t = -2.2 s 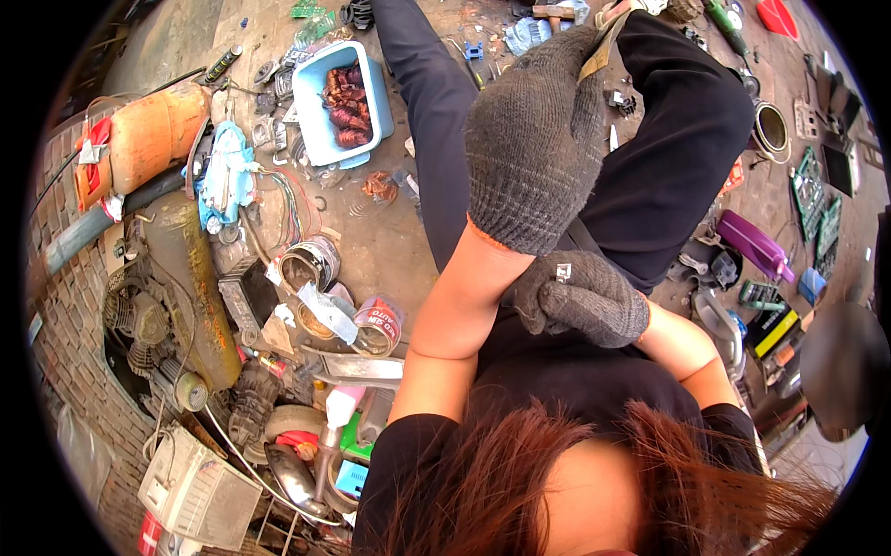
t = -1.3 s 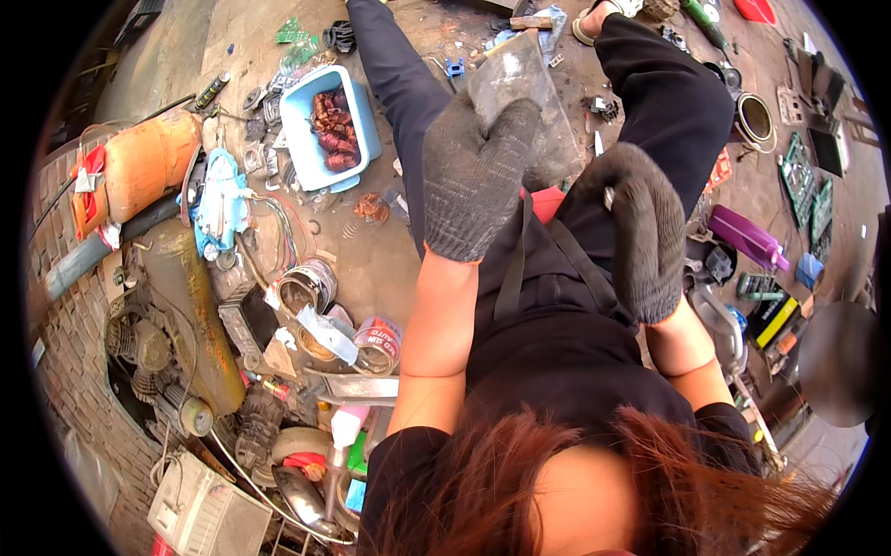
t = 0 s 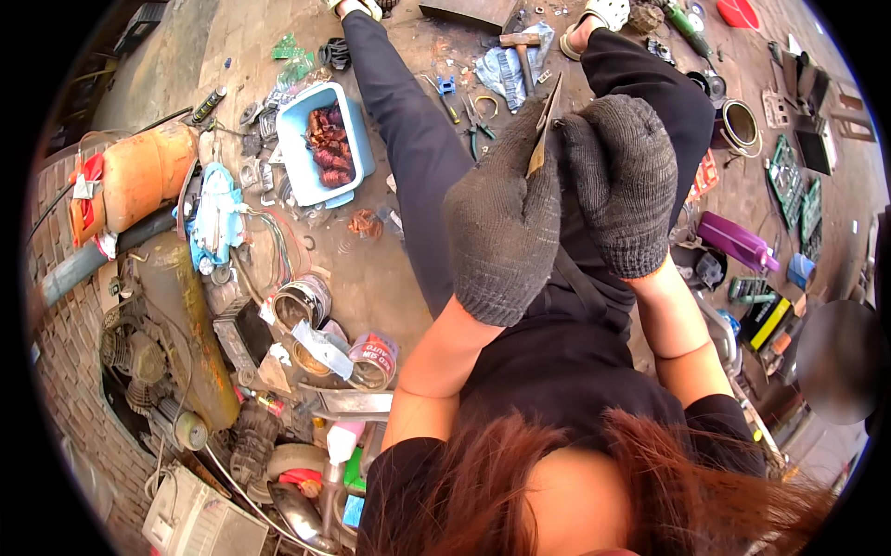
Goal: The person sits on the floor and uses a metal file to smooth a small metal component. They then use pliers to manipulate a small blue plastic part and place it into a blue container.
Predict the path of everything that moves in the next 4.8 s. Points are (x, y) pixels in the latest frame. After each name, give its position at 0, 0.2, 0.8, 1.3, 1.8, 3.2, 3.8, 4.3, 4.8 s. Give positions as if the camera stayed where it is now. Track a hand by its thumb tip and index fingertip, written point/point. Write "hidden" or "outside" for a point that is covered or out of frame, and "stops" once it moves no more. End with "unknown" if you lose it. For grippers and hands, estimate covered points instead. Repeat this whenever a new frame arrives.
clear plastic bag: (544, 125) (555, 138) (555, 135) (535, 122) (532, 127) (506, 136) (513, 129) (478, 78) (487, 79)
small silver metal component: hidden hidden hidden hidden hidden hidden hidden (525, 219) (557, 242)
left hand: (546, 159)/(535, 105) (554, 165)/(545, 106) (554, 165)/(541, 105) (537, 151)/(526, 101) (533, 148)/(520, 107) (508, 158)/(488, 131) (503, 133)/(483, 104) (470, 88)/(445, 59) (487, 92)/(464, 63)
right hand: (563, 143)/(574, 129) (572, 148)/(582, 136) (573, 139)/(582, 125) (556, 135)/(567, 129) (551, 133)/(563, 122) (528, 145)/(543, 129) (559, 184)/(554, 165) (525, 230)/(523, 244) (537, 217)/(560, 271)

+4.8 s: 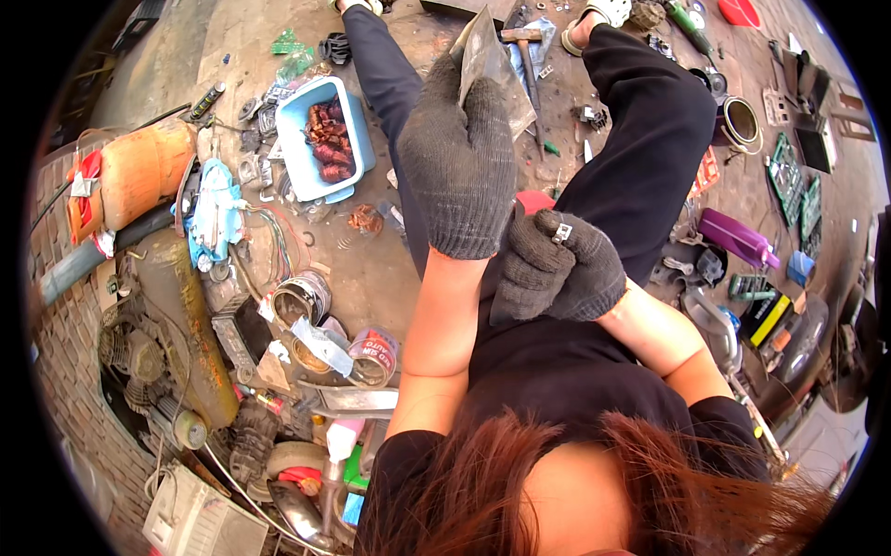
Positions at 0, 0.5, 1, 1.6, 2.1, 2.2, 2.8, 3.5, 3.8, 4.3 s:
clear plastic bag: (493, 69) (509, 72) (513, 77) (518, 80) (514, 76) (505, 81) (524, 81) stops
small silver metal component: (562, 234) (564, 246) (564, 251) (562, 265) (561, 262) (561, 261) (559, 257) (564, 257) (564, 260) (556, 262)
left hand: (493, 83)/(470, 54) (504, 89)/(481, 62) (513, 89)/(485, 54) (517, 94)/(495, 60) (509, 87)/(486, 58) (509, 83)/(481, 49) (522, 88)/(500, 58) (530, 94)/(512, 62) stops
right hand: (543, 209)/(565, 263) (565, 213)/(571, 276) (555, 193)/(571, 289) (547, 203)/(569, 301) (515, 241)/(513, 223) (519, 226)/(522, 211) (533, 236)/(568, 283) (533, 240)/(570, 281) (537, 240)/(571, 282) (528, 239)/(564, 284)

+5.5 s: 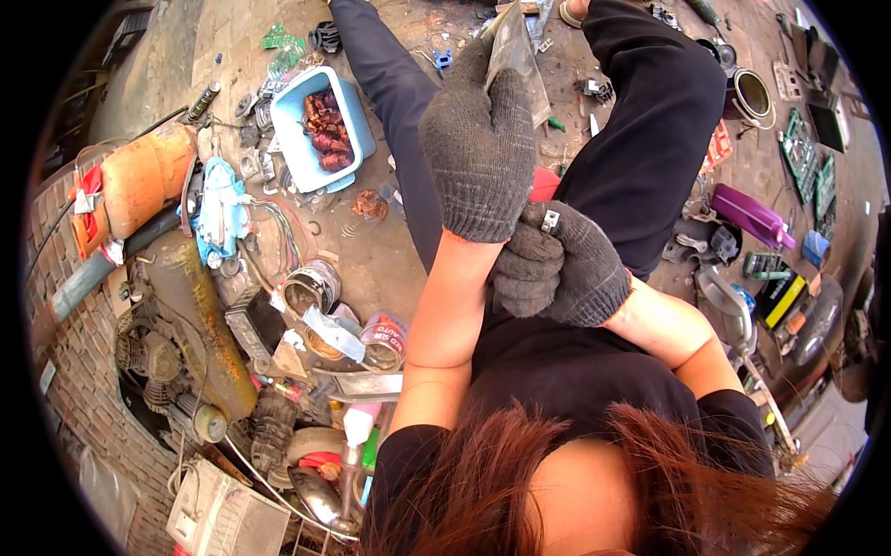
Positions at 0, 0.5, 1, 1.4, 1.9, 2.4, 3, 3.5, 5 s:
clear plastic bag: (517, 58) (525, 57) (522, 59) (475, 84) (469, 66) hidden hidden hidden hidden
small silver metal component: (550, 221) (552, 230) (552, 238) (547, 194) (390, 61) (339, 29) hidden hidden hidden
left hand: (508, 75)/(496, 42) (517, 74)/(503, 38) (517, 78)/(504, 40) (475, 90)/(463, 67) (491, 74)/(494, 75) (506, 15)/(509, 19) (494, 22)/(498, 28) (498, 22)/(501, 27) (468, 107)/(459, 102)
right hand: (527, 204)/(558, 250) (532, 207)/(560, 256) (528, 214)/(560, 260) (534, 176)/(528, 210) (440, 47)/(435, 48) (340, 34)/(342, 32) (347, 51)/(352, 48) (351, 43)/(353, 45) (631, 113)/(629, 115)

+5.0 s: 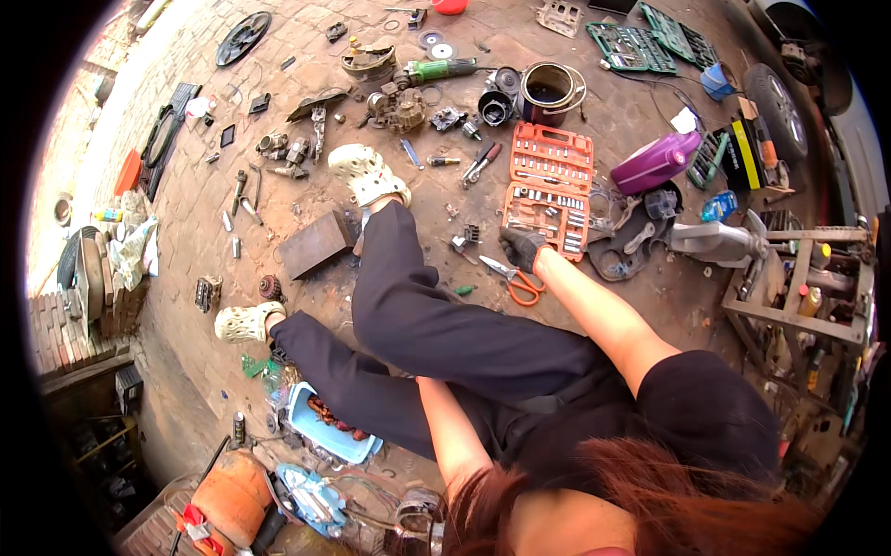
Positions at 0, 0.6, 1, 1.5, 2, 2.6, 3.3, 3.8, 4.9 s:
clear plastic bag: hidden hidden (439, 344) (457, 328) (452, 314) (454, 315) (456, 316) (456, 316) hidden
blue plastic part with copper coil: (363, 316) (363, 316) (363, 316) (363, 316) (363, 316) (363, 316) (365, 315) (346, 305) (377, 411)
left hand: (405, 332)/(398, 330) (429, 356)/(422, 356) (440, 359)/(432, 360) (455, 327)/(445, 325) (465, 310)/(450, 309) (482, 315)/(486, 315) (381, 306)/(366, 324) (355, 304)/(354, 298) (363, 414)/(367, 379)
right hand: (496, 226)/(496, 229) (501, 129)/(503, 132) (510, 117)/(510, 123) (471, 250)/(474, 254) (458, 276)/(459, 267) (475, 294)/(478, 281) (486, 269)/(488, 264) (467, 132)/(469, 130) (406, 388)/(390, 380)

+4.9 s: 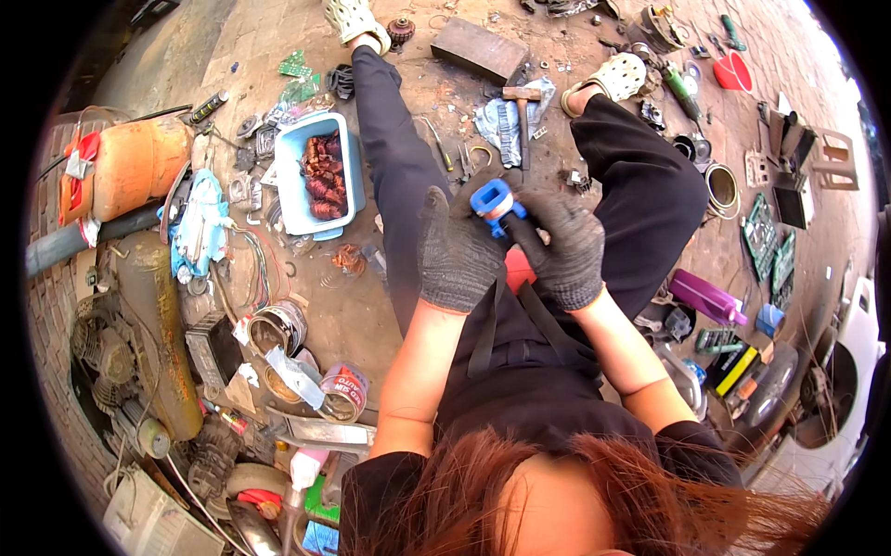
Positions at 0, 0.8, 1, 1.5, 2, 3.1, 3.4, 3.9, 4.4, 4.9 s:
blue plastic part with copper coil: (497, 207) (395, 163) (403, 151) (410, 175) (454, 223) (485, 280) (478, 299) (486, 303) (487, 291) (501, 284)
green-handled needle-nose pliers: (470, 185) (470, 185) (470, 185) (471, 155) (563, 223) (615, 277) (589, 300) (584, 297) (579, 294) (560, 297)
left hand: (454, 194)/(495, 174) (373, 158)/(398, 133) (382, 151)/(411, 128) (380, 162)/(417, 141) (404, 186)/(456, 164) (414, 246)/(457, 191) (400, 261)/(475, 220) (429, 264)/(478, 228) (443, 258)/(470, 227) (478, 235)/(488, 224)
right hand: (516, 221)/(523, 199) (492, 212)/(499, 207) (482, 206)/(491, 200) (466, 169)/(473, 182) (576, 272)/(577, 278) (589, 321)/(573, 308) (580, 350)/(579, 321) (587, 343)/(598, 321) (574, 321)/(600, 265) (548, 326)/(552, 284)

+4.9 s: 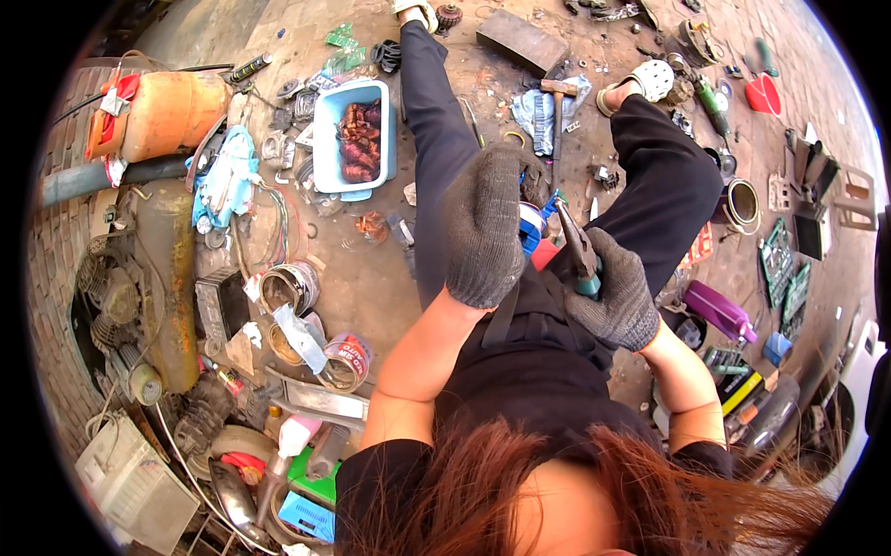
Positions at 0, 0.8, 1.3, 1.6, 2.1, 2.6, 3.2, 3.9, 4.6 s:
blue plastic part with copper coil: (532, 224) (554, 181) (545, 184) (537, 191) (555, 193) (559, 181) (559, 176) (552, 197) (553, 186)
green-handled needle-nose pliers: (583, 261) (585, 243) (578, 248) (582, 249) (582, 251) (580, 227) (599, 227) (592, 261) (584, 267)
left hand: (514, 176)/(522, 173) (532, 130)/(551, 146) (527, 128)/(549, 154) (539, 140)/(543, 156) (533, 131)/(558, 151) (534, 138)/(550, 154) (545, 125)/(563, 147) (538, 143)/(556, 157) (531, 132)/(556, 143)
right hand: (569, 290)/(577, 249) (563, 276)/(567, 262) (564, 282)/(565, 261) (566, 284)/(565, 255) (556, 277)/(560, 247) (562, 243)/(575, 224) (585, 249)/(599, 215) (573, 292)/(578, 270) (570, 308)/(568, 287)

